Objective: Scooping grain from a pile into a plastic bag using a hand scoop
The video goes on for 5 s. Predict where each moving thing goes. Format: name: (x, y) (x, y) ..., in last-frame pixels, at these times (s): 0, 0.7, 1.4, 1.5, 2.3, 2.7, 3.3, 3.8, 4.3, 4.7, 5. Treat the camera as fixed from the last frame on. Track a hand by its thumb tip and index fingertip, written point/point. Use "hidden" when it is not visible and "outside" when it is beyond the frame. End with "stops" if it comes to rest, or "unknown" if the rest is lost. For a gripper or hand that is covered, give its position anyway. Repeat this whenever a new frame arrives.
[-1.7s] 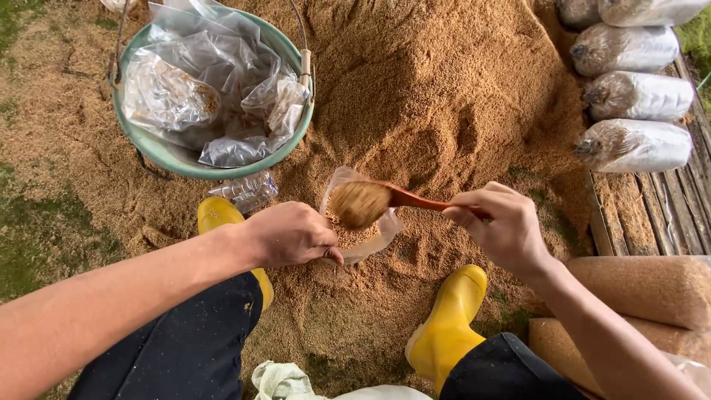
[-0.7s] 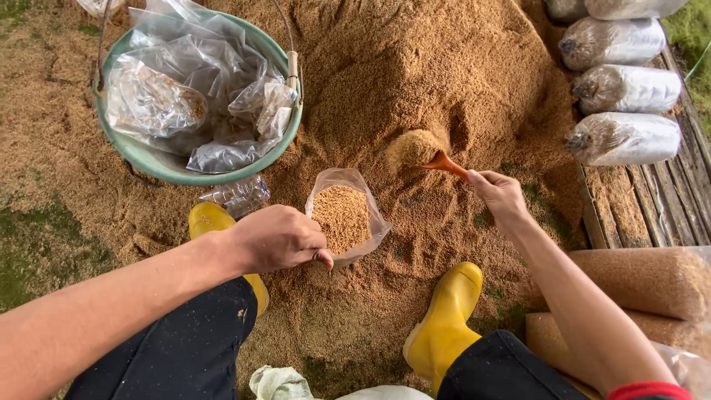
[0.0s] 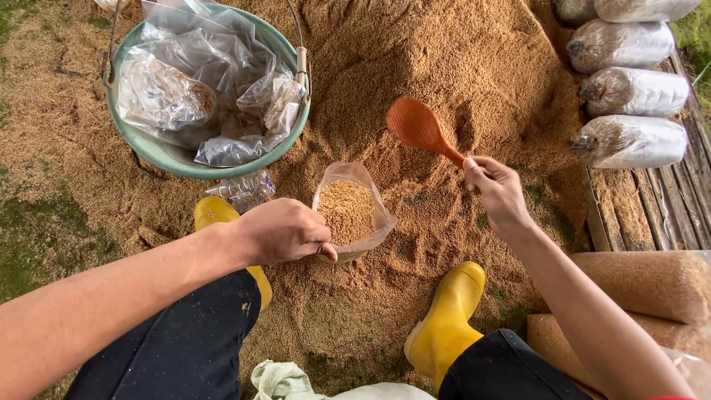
orange plastic scoop: (433, 137) (447, 168) (415, 171) (426, 153) (463, 158) (432, 184) (439, 161) (384, 147) (384, 139) (338, 192) (344, 193)
open clear plastic bag of grain: (352, 211) (349, 212) (354, 211) (355, 213) (350, 215) (351, 214) (354, 214) (354, 215) (358, 216) (333, 242) (331, 228)
dark flat piece of wood: hidden hidden hidden hidden (472, 153) (445, 173) (380, 209) (380, 209) (373, 205) (341, 191) (272, 171)
left hand: (333, 249)/(321, 248) (328, 249)/(315, 247) (331, 251)/(316, 247) (330, 253)/(315, 250) (326, 251)/(313, 250) (329, 252)/(318, 250) (330, 252)/(318, 252) (337, 252)/(322, 249) (352, 239)/(347, 185) (305, 215)/(305, 224) (30, 122)/(84, 138)
right hand: (468, 163)/(462, 162) (472, 179)/(466, 184) (455, 187)/(452, 181) (469, 172)/(463, 169) (497, 174)/(491, 175) (481, 184)/(473, 185) (480, 172)/(477, 181) (408, 196)/(407, 188) (406, 186)/(412, 189) (372, 239)/(373, 209) (377, 217)/(378, 213)

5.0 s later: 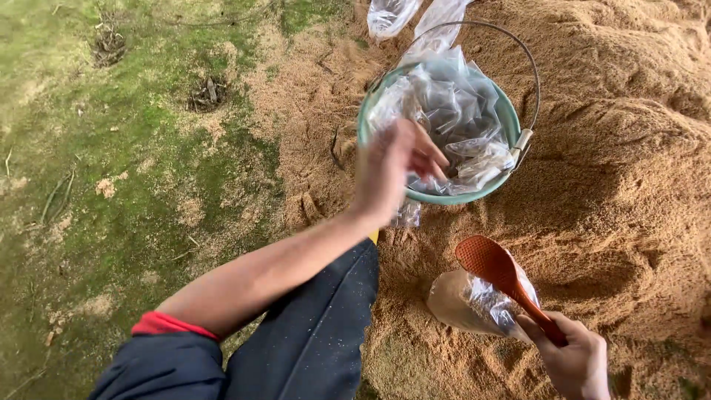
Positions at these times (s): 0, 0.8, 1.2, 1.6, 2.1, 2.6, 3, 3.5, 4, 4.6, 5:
orange plastic scoop: (507, 280) (532, 302) (524, 313) (572, 291) (614, 295) (604, 311) (567, 343) (630, 333) (600, 313) (547, 292) (585, 292)
open clear plastic bag of grain: (480, 300) (508, 315) (516, 301) (515, 294) (532, 304) (533, 315) (529, 322) (533, 312) (532, 310) (523, 327) (546, 334)
dark flat piece of wood: (473, 227) (359, 108) stops
left hand: (410, 128)/(430, 150) (485, 319)/(520, 299) (478, 324)/(468, 321) (480, 313)/(467, 308) (502, 323)/(490, 331) (496, 340)/(491, 346) (496, 348)/(482, 348) (503, 336)/(488, 334) (503, 335)/(486, 332) (493, 303)/(484, 275) (491, 296)/(469, 306)
right hand: (528, 322)/(528, 319) (590, 328)/(576, 334) (552, 336)/(542, 347) (591, 314)/(584, 320) (665, 344)/(646, 343) (630, 366)/(619, 360) (596, 381)/(581, 382) (677, 389)/(652, 386) (656, 371)/(640, 360) (562, 333)/(558, 337) (591, 340)/(582, 360)

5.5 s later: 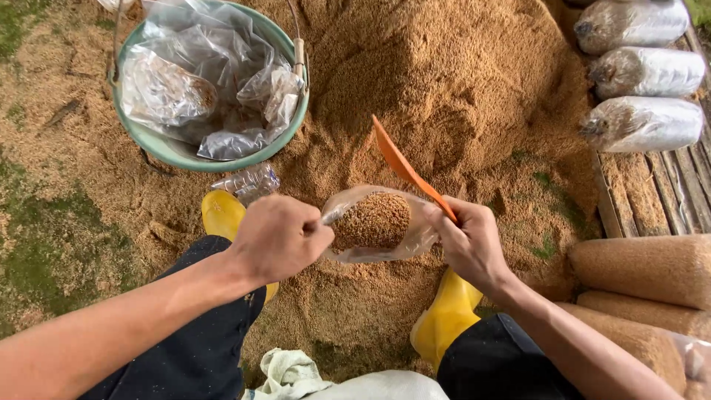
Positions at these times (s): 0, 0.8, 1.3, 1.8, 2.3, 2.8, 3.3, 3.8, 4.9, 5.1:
orange plastic scoop: (407, 169) (394, 172) (394, 158) (388, 146) (410, 153) (423, 162) (423, 149) (403, 162) (383, 171) (402, 151)
open clear plastic bag of grain: (378, 223) (373, 228) (362, 207) (356, 204) (371, 211) (358, 229) (352, 219) (355, 221) (348, 229) (349, 225)
left hand: (325, 223)/(308, 250) (328, 230)/(308, 251) (319, 215)/(300, 232) (324, 204)/(292, 220) (343, 239)/(343, 233) (347, 241)/(341, 252) (350, 228)/(336, 242) (350, 248)/(337, 257) (345, 227)/(354, 231) (348, 231)/(349, 238)
right hand: (431, 208)/(429, 233) (425, 214)/(419, 229) (410, 196)/(412, 214) (416, 196)/(419, 204) (454, 177)/(439, 178) (456, 175)/(451, 179) (474, 161)/(457, 175) (441, 171)/(436, 179) (439, 168)/(434, 175) (453, 161)/(449, 166)

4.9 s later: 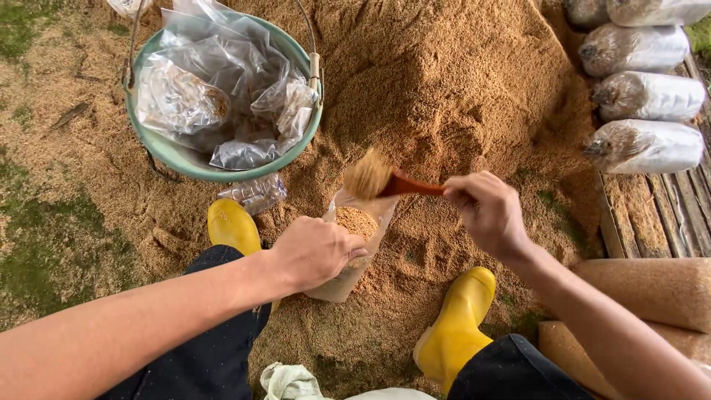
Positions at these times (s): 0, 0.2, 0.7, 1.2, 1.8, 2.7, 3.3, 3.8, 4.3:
orange plastic scoop: (394, 184) (412, 166) (421, 180) (441, 156) (432, 163) (449, 165) (462, 169) (408, 209) (402, 181)
open clear plastic bag of grain: (355, 239) (357, 235) (356, 235) (357, 233) (359, 236) (355, 236) (347, 235) (333, 257) (342, 269)
left hand: (353, 237)/(361, 242) (357, 242)/(356, 249) (358, 252)/(354, 260) (359, 248)/(356, 254) (360, 252)/(354, 259) (358, 254)/(350, 262) (347, 276)/(341, 270) (326, 309)/(313, 311) (343, 313)/(329, 314)
right hand: (450, 186)/(444, 192) (462, 180)/(457, 184) (443, 186)/(442, 195) (475, 165)/(473, 176) (462, 179)/(465, 187) (482, 178)/(479, 187) (487, 202)/(485, 200) (452, 238)/(435, 221) (431, 208)/(422, 195)

